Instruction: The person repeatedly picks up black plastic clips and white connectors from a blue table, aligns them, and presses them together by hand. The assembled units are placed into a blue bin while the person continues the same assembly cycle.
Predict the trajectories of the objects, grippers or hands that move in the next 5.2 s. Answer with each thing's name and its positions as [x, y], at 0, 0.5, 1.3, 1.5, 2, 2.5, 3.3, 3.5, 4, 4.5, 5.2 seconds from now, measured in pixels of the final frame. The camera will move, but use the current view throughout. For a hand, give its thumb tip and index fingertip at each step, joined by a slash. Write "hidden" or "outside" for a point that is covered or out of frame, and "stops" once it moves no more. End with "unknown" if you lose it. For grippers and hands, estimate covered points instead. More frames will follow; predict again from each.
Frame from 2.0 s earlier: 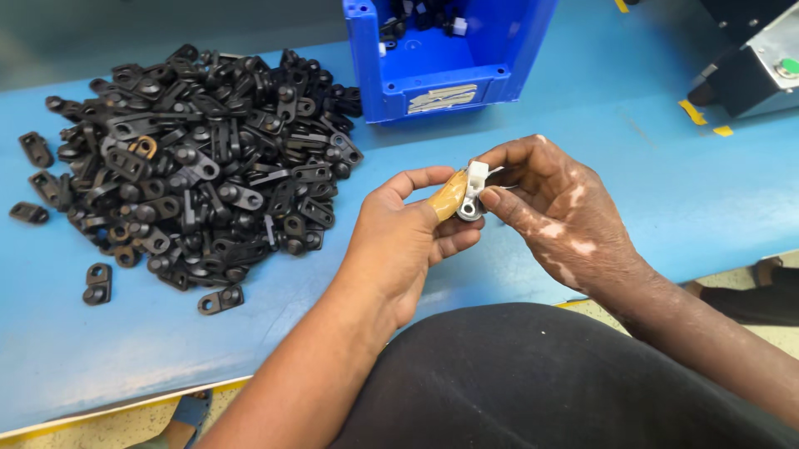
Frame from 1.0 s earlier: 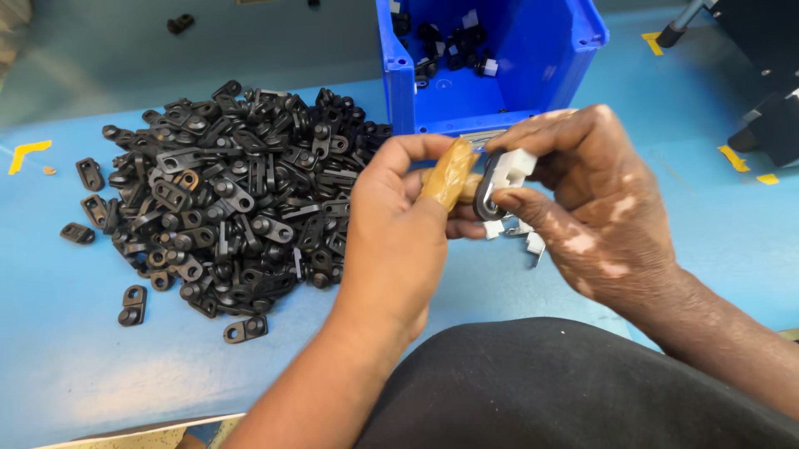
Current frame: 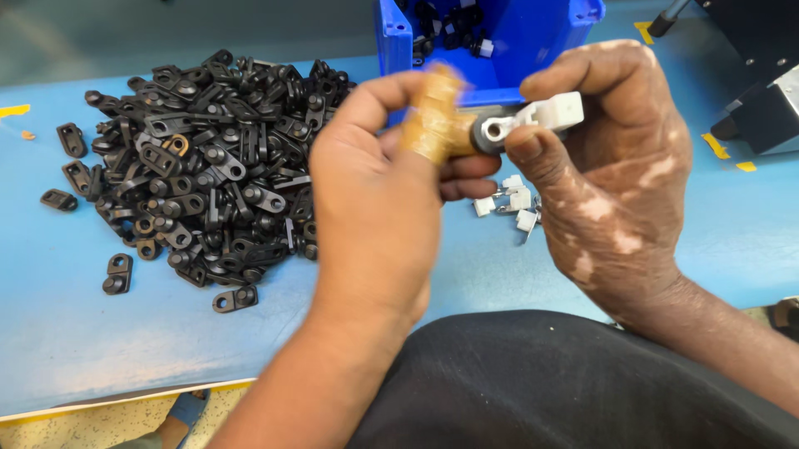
white connector with metal tab: [553, 114] [537, 100] [500, 235] [514, 72] [485, 77] stops
black plastic clip: [489, 133] [483, 109] [483, 226] [525, 58] [482, 72] [482, 72] [482, 72] [482, 72] [482, 72] hidden hidden
white connector with metal tab: hidden hidden hidden hidden hidden hidden hidden hidden [453, 206] [340, 185] [454, 139]
black plastic clip: hidden hidden hidden hidden hidden hidden hidden hidden [237, 245] [320, 231] [416, 194]
left hand: [444, 71]/[447, 74] [480, 40]/[466, 28] [445, 177]/[436, 164] [381, 158]/[363, 138] [381, 97]/[355, 49] [392, 159]/[396, 135] [247, 265]/[216, 245] [289, 309]/[275, 270] [238, 268]/[233, 235] [297, 201]/[310, 198] [382, 161]/[402, 162]
right hand: [522, 148]/[553, 99] [509, 96]/[532, 49] [498, 199]/[487, 177] [547, 100]/[577, 28] [468, 210]/[475, 167] [488, 197]/[489, 185] [476, 218]/[486, 195] [468, 221]/[477, 200] [445, 208]/[447, 204] [341, 192]/[328, 171] [467, 164]/[473, 110]

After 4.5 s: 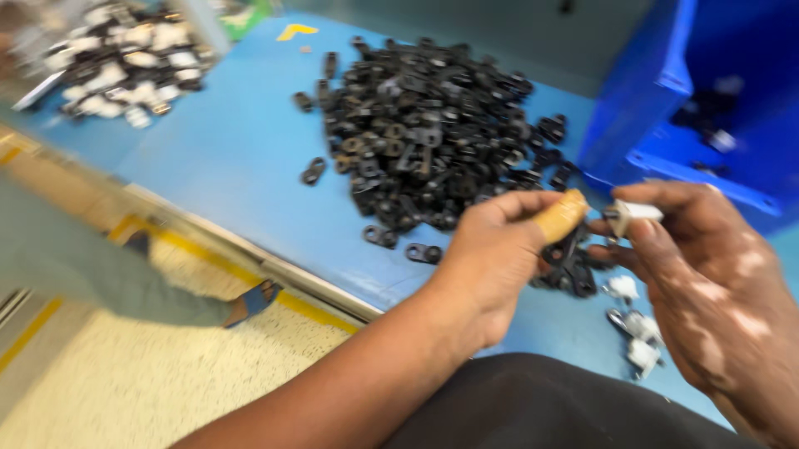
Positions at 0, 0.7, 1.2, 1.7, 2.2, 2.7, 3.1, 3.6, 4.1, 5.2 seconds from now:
white connector with metal tab: [637, 215] outside outside outside outside outside outside outside outside outside
black plastic clip: [568, 239] [724, 261] outside outside outside outside outside outside outside outside
left hand: [571, 206]/[572, 207] [722, 218]/[715, 225] outside outside outside outside outside outside outside outside
right hand: [641, 222]/[625, 197] outside outside outside outside outside outside outside outside outside

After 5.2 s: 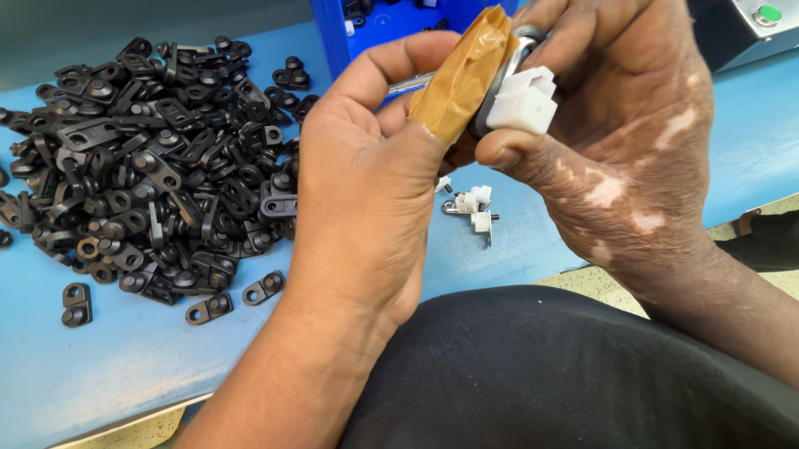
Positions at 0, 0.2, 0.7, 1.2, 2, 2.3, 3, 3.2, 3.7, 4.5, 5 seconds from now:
white connector with metal tab: [523, 102] [490, 196] hidden hidden hidden hidden hidden hidden hidden hidden hidden
black plastic clip: [497, 85] [461, 203] hidden hidden hidden hidden hidden hidden hidden hidden hidden
white connector with metal tab: [466, 203] [466, 203] [466, 203] [453, 117] [468, 85] [475, 61] [501, 20] [508, 34] [486, 37] [539, 79] [552, 66]
black plastic clip: hidden hidden [290, 208] [396, 160] [434, 82] [477, 120] [457, 106] [460, 121] [449, 117] [477, 116] [449, 57]
left hand: [468, 72]/[456, 59] [397, 119]/[429, 144] [295, 214]/[283, 194] [369, 142]/[392, 134] [393, 82]/[438, 114] [429, 124]/[438, 54] [415, 88]/[424, 28] [437, 57]/[446, 30] [406, 94]/[391, 54] [459, 78]/[429, 17] [398, 51]/[389, 9]
right hand: [489, 156]/[549, 54] [500, 235]/[503, 175] [484, 162]/[489, 135] [469, 141]/[465, 123] [484, 98]/[484, 49] [501, 92]/[481, 47] [479, 88]/outside [476, 93]/[523, 16] [467, 97]/[510, 6] [502, 97]/[539, 35] [485, 72]/[506, 35]

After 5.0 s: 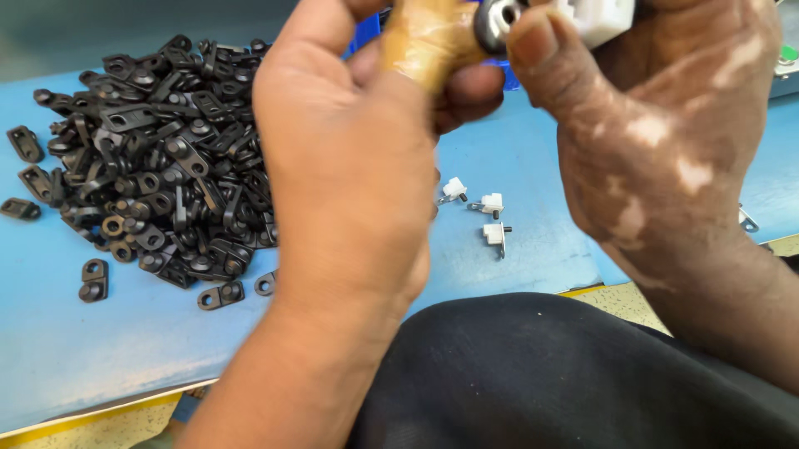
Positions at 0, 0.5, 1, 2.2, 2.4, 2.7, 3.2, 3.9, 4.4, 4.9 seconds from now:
white connector with metal tab: [593, 17] outside [494, 51] hidden hidden hidden hidden hidden hidden hidden
black plastic clip: [494, 26] [503, 17] [511, 23] hidden hidden hidden hidden hidden hidden hidden
white connector with metal tab: [453, 188] [453, 188] [453, 188] [449, 171] [448, 122] [430, 104] [466, 103] [393, 76] [410, 78] [452, 40]
black plastic clip: hidden hidden hidden [431, 144] [393, 126] [399, 141] [403, 161] [370, 94] [408, 113] [433, 69]
left hand: [450, 17]/outside outside [475, 2]/outside [418, 152]/[419, 134] [401, 148]/[387, 108] [423, 145]/[425, 118] [384, 134]/[408, 126] [347, 108]/[377, 100] [373, 106]/[383, 88] [407, 103]/[389, 35]
right hand: [527, 38]/[546, 11] [515, 30]/outside [457, 99]/outside [444, 185]/[452, 162] [447, 137]/[447, 125] [467, 134]/[444, 101] [469, 117]/[468, 90] [401, 101]/[398, 52] [424, 100]/[413, 65] [451, 75]/[461, 20]

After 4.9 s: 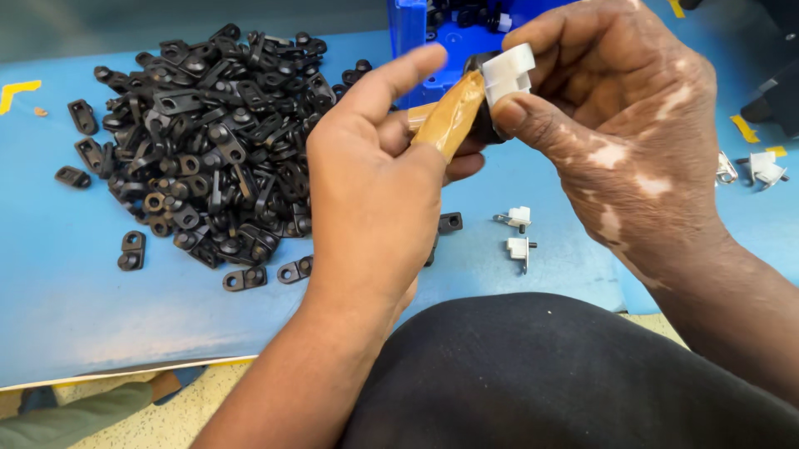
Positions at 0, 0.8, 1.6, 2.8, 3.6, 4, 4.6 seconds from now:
white connector with metal tab: [508, 72] [568, 60] [271, 53] [574, 49] [577, 101] [531, 157] hidden
black plastic clip: [482, 97] [509, 131] [307, 44] [542, 38] [561, 85] [509, 150] hidden
left hand: [449, 128]/[439, 56] [521, 49]/[507, 26] [47, 176]/[26, 130] outside [530, 94]/[526, 58] [485, 111]/[502, 121] [478, 190]/[460, 169]
right hand: [502, 109]/[520, 51] [551, 101]/[614, 19] [165, 148]/[182, 108] [561, 26]/outside [540, 158]/[629, 88] [479, 228]/[509, 169] [504, 224]/[514, 202]

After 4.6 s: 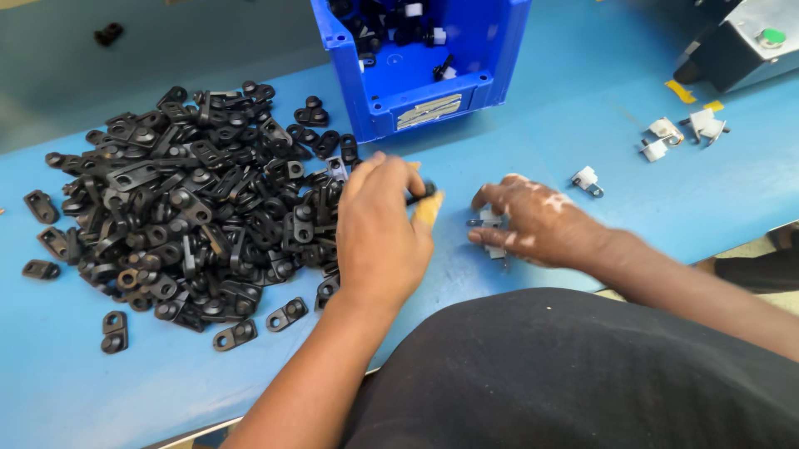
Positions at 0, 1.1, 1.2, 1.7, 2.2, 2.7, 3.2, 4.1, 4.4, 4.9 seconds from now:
white connector with metal tab: [489, 216] [490, 113] [483, 112] [485, 126] [524, 112] [590, 80] [686, 74] outside outside outside
black plastic clip: [422, 191] [465, 151] [452, 140] [442, 123] [516, 148] [570, 97] [684, 72] outside outside outside
left hand: [435, 204]/[413, 188] [435, 146]/[462, 152] [432, 136]/[464, 141] [418, 124]/[457, 133] [479, 131]/[491, 123] [537, 131]/[563, 54] [668, 65]/[665, 50] outside outside outside
right hand: [470, 229]/[476, 206] [505, 122]/[499, 87] [494, 129]/[484, 102] [493, 150]/[481, 110] [528, 137]/[524, 95] [602, 115]/[616, 58] [688, 105]/[745, 40] outside outside outside

